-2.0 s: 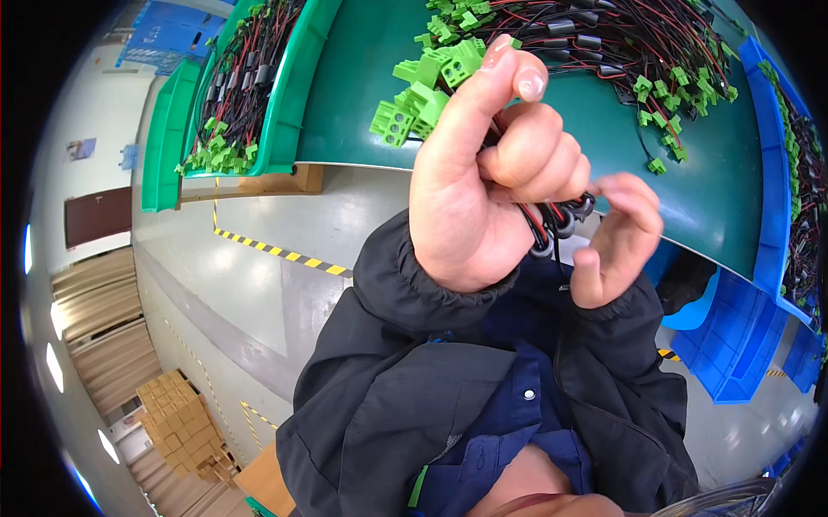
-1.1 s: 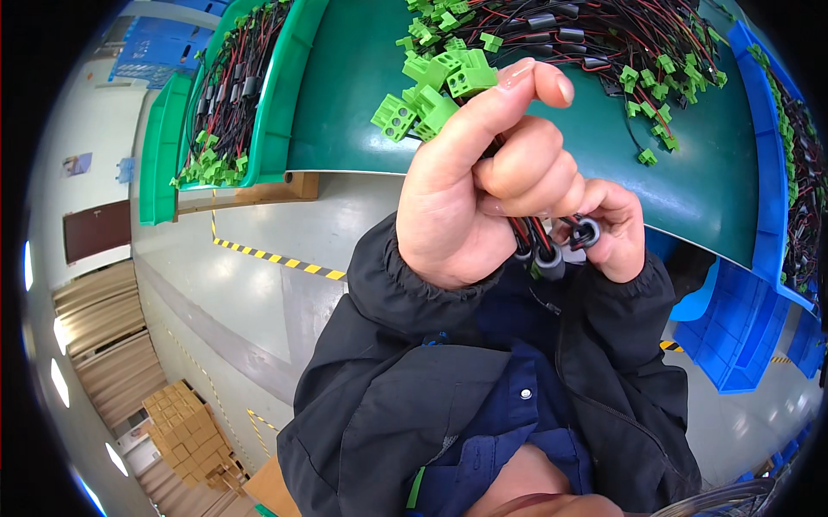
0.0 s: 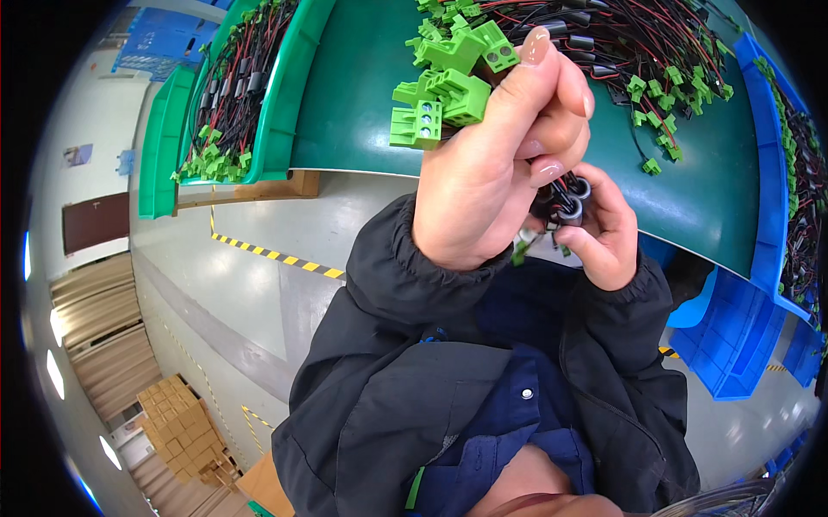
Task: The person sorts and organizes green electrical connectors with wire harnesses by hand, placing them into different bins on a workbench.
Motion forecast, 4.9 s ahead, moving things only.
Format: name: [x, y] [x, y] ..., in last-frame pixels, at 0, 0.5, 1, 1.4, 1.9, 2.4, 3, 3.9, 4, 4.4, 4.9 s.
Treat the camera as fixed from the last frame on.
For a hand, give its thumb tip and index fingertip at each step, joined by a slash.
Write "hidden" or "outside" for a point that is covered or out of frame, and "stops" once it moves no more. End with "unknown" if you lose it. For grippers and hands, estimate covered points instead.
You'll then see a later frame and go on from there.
bundle of red-black wire harnesses with green connectors: [554, 196] [542, 221] [573, 252] [554, 122] [559, 173] [555, 175] [534, 175] [530, 93] [531, 103] [541, 109] [530, 104]
left hand: [520, 21]/[577, 109] [501, 40]/[538, 108] [419, 424]/[513, 373] [542, 128]/[577, 145] [526, 93]/[559, 139] outside/[616, 66] outside/[518, 21] outside outside [537, 15]/[555, 4] [500, 13]/[525, 10]
right hand: [552, 231]/[564, 157] [600, 227]/[504, 232] [629, 304]/[620, 281] [749, 181]/[683, 111] [566, 222]/[553, 178] [609, 190]/[522, 228] [556, 279]/[546, 212] [576, 139]/[570, 90] [563, 85]/[560, 54] [547, 38]/[543, 33] [559, 47]/[559, 33]

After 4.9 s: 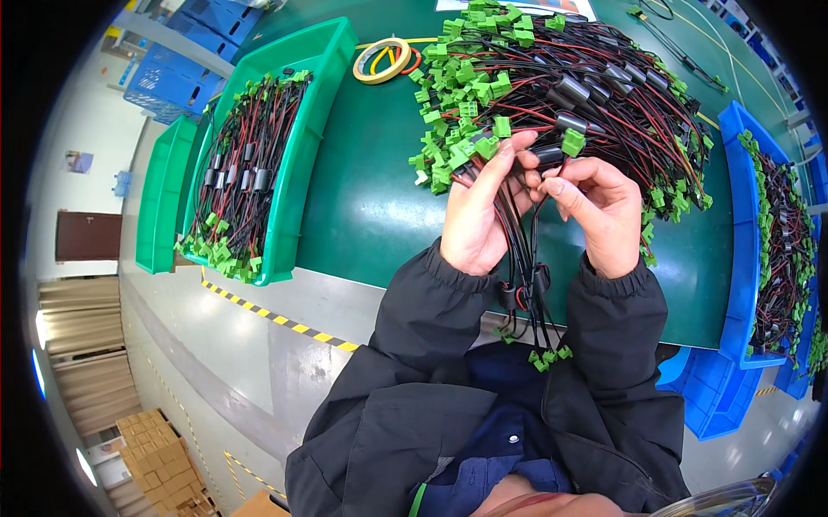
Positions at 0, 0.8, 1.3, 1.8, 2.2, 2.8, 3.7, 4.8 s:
bundle of red-black wire harnesses with green connectors: [521, 246] [527, 257] [523, 260] [533, 260] [535, 261] [533, 263] [530, 267] [537, 264]
left hand: [502, 148]/[525, 138] [531, 155]/[539, 138] [514, 144]/[524, 123] [514, 146]/[560, 142] [508, 141]/[553, 137] [523, 148]/[539, 140] [511, 154]/[521, 139] [464, 147]/[533, 129]
right hand: [554, 188]/[555, 173] [548, 188]/[556, 191] [541, 193]/[551, 196] [535, 191]/[542, 188] [541, 187]/[541, 182] [544, 182]/[534, 186] [531, 195]/[525, 189] [523, 207]/[528, 195]

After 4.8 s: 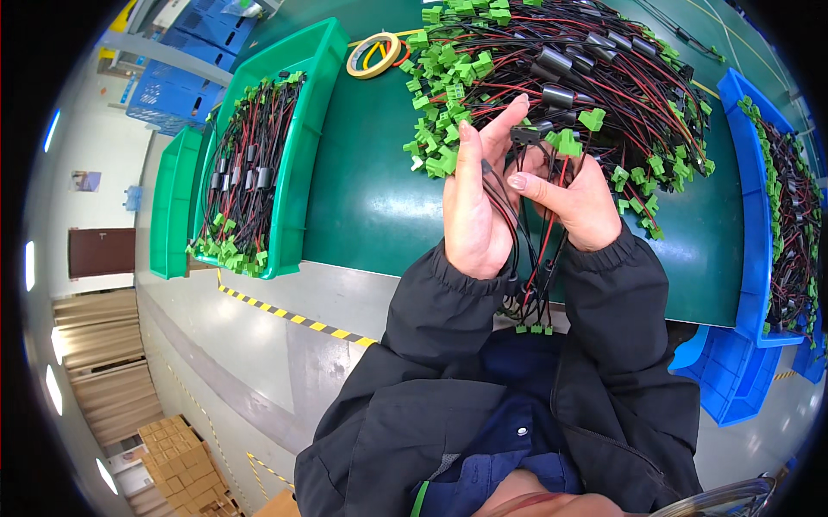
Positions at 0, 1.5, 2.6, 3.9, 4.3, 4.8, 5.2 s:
bundle of red-black wire harnesses with green connectors: [533, 239] [535, 243] [546, 246] [568, 260] [559, 253] [179, 131] [229, 176]
left hand: [447, 127]/[519, 105] [461, 121]/[532, 108] [461, 117]/[551, 111] [538, 205]/[559, 168] [539, 308]/[566, 292] [197, 133]/[207, 153] [225, 192]/[219, 190]
right hand: [515, 182]/[520, 171] [514, 181]/[513, 162] [510, 193]/[518, 182] [578, 178]/[575, 185] [666, 101]/[633, 71] [565, 210]/[522, 178] [674, 150]/[633, 113]

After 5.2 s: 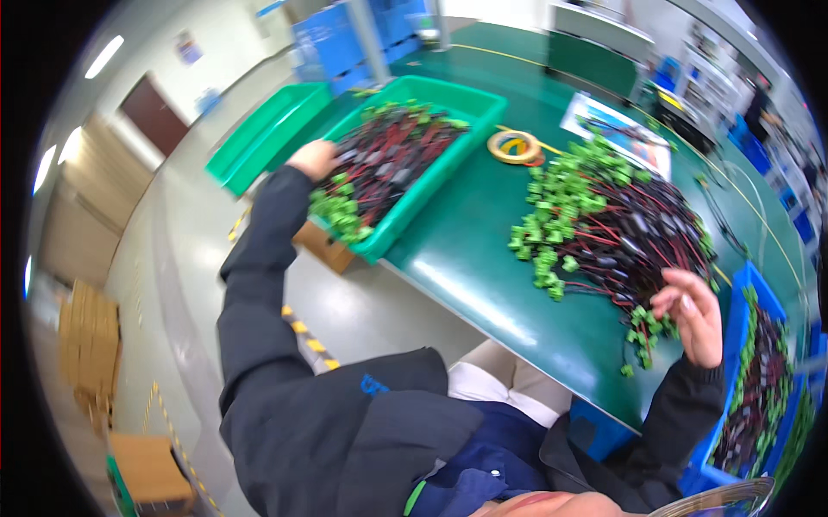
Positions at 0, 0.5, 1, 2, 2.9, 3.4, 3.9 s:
bundle of red-black wire harnesses with green connectors: hidden [644, 206] [702, 187] [679, 193] [689, 180] [733, 227] [764, 282]
left hand: [345, 162]/[339, 156] [479, 317]/[509, 272] [485, 330]/[520, 287] unknown
right hand: [685, 297]/[669, 271] [635, 212]/[639, 199] [683, 179]/[684, 173] [672, 203]/[675, 194] [667, 186]/[672, 173] [740, 174]/[736, 162] [800, 250]/[797, 235]

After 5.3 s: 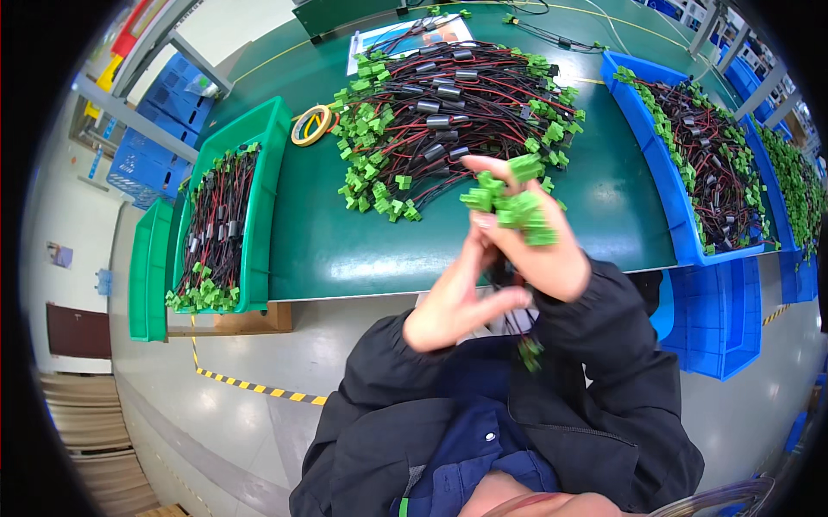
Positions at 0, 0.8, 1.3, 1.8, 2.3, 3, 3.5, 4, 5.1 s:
bundle of red-black wire harnesses with green connectors: [507, 265] [462, 255] [462, 259] [467, 259] [463, 273] stops
left hand: [511, 290]/[500, 218] [453, 202]/[469, 193] [443, 197]/[472, 197] [458, 229]/[476, 201] [476, 260]/[499, 214] [472, 254]/[488, 234] [463, 250]/[478, 235] [457, 240]/[477, 236] [447, 230]/[456, 217]
right hand: [485, 222]/[480, 165] [477, 198]/[477, 161] [466, 204]/[462, 168] [456, 199]/[449, 173] [478, 242]/[448, 203] [475, 247]/[466, 212] [470, 245]/[459, 220] [481, 239]/[464, 204] [452, 212]/[457, 203]

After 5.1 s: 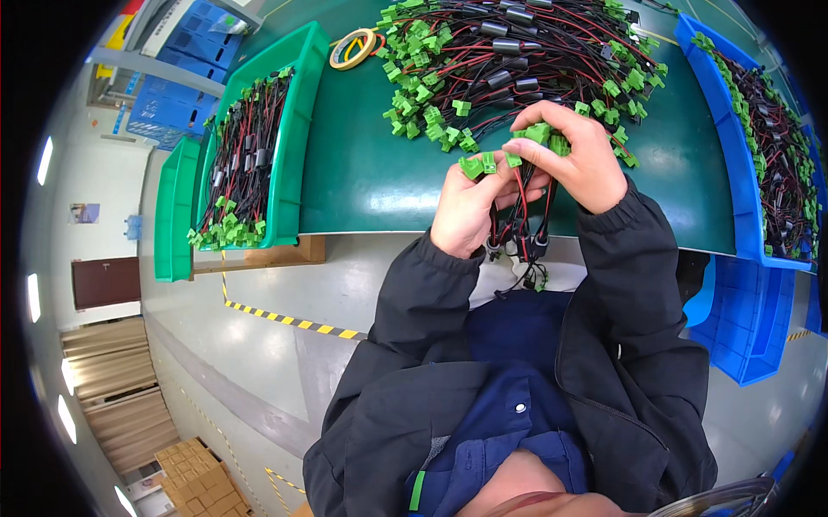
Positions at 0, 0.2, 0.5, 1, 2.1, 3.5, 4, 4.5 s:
bundle of red-black wire harnesses with green connectors: [523, 213] [527, 212] [527, 213] [517, 214] [520, 215] [518, 216] [525, 218] [505, 213]
left hand: [511, 166]/[521, 153] [520, 174]/[531, 157] [532, 174]/[531, 160] [515, 174]/[515, 161] [495, 177]/[484, 154] [542, 207]/[542, 185] [522, 189]/[543, 182] [484, 161]/[521, 191]
right hand: [519, 147]/[525, 136] [518, 137]/[530, 123] [522, 124]/[531, 116] [524, 169]/[516, 106] [550, 144]/[544, 126] [530, 197]/[520, 129] [538, 175]/[528, 134] [535, 169]/[509, 124]

